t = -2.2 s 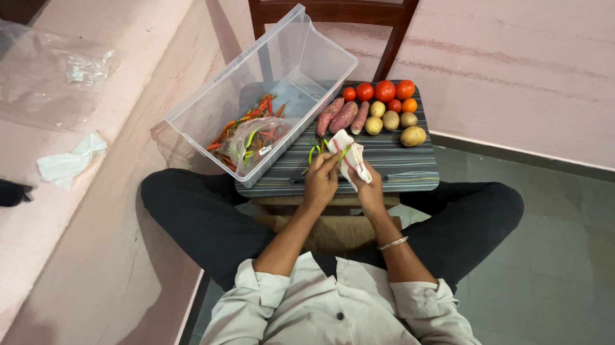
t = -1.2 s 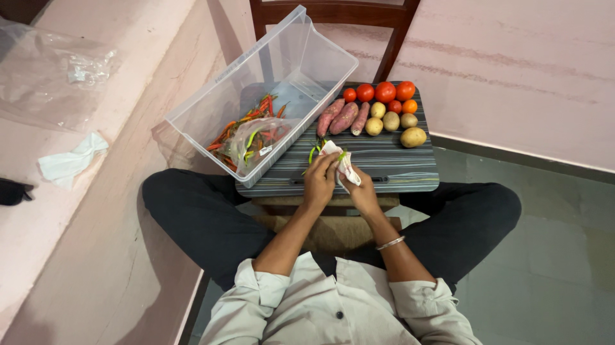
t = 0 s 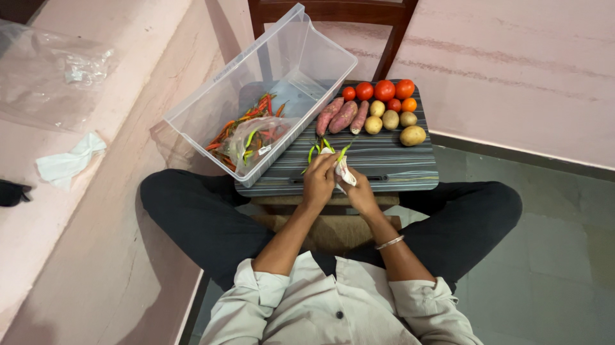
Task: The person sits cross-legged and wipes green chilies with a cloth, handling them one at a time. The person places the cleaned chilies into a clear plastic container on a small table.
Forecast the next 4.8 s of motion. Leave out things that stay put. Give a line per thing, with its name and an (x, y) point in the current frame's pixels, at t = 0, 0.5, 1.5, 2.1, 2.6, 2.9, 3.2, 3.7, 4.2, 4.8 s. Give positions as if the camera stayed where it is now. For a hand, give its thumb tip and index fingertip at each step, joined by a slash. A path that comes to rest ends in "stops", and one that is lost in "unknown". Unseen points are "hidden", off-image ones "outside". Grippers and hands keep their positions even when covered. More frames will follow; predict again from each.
white cloth with red stripes: (343, 170) (343, 168) (348, 160) (347, 158) (351, 155) (343, 166) (349, 157) (344, 165) (347, 167) (341, 176)
green chili: (343, 151) (343, 154) (344, 156) (342, 157) (342, 160) (338, 156) (341, 159) (339, 157) (341, 161) (329, 168)
left hand: (333, 165)/(338, 152) (336, 162)/(338, 152) (336, 166)/(340, 155) (336, 165)/(339, 154) (337, 166)/(338, 156) (334, 163)/(334, 154) (337, 166)/(337, 158) (337, 162)/(336, 151) (339, 165)/(339, 157) (337, 164)/(336, 166)
right hand: (338, 177)/(335, 168) (339, 175)/(337, 165) (345, 172)/(343, 162) (345, 172)/(344, 159) (350, 169)/(350, 155) (339, 177)/(337, 165) (347, 169)/(347, 157) (339, 175)/(339, 162) (366, 163)/(345, 163) (338, 175)/(341, 167)

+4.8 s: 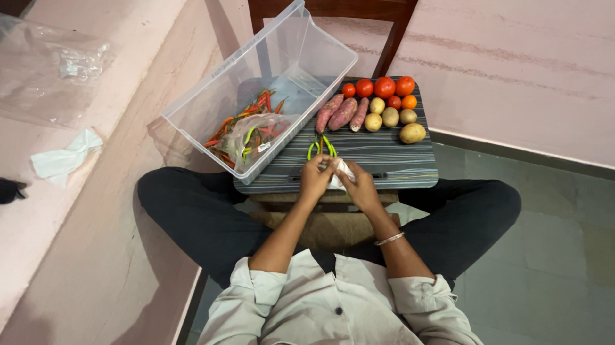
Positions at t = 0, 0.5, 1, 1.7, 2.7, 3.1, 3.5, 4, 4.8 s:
white cloth with red stripes: (341, 173) (334, 176) (334, 178) (342, 172) (350, 168) (351, 161) (341, 170) (346, 162) (342, 166)
green chili: (329, 165) (327, 161) (328, 160) (315, 161) hidden hidden hidden hidden hidden
green chili: hidden hidden hidden (301, 144) (332, 156) (338, 153) (329, 148) (339, 149) (343, 150)
left hand: (337, 161)/(335, 163) (324, 153)/(321, 156) (325, 150)/(325, 150) (305, 142)/(308, 140) (342, 164)/(338, 157) (340, 163)/(335, 153) (333, 157)/(327, 149) (334, 158)/(333, 149) (333, 160)/(337, 149)
right hand: (337, 172)/(340, 164) (332, 174)/(334, 165) (337, 172)/(339, 163) (351, 166)/(350, 162) (343, 172)/(344, 161) (351, 165)/(349, 154) (338, 178)/(335, 164) (342, 174)/(342, 158) (339, 177)/(338, 160)

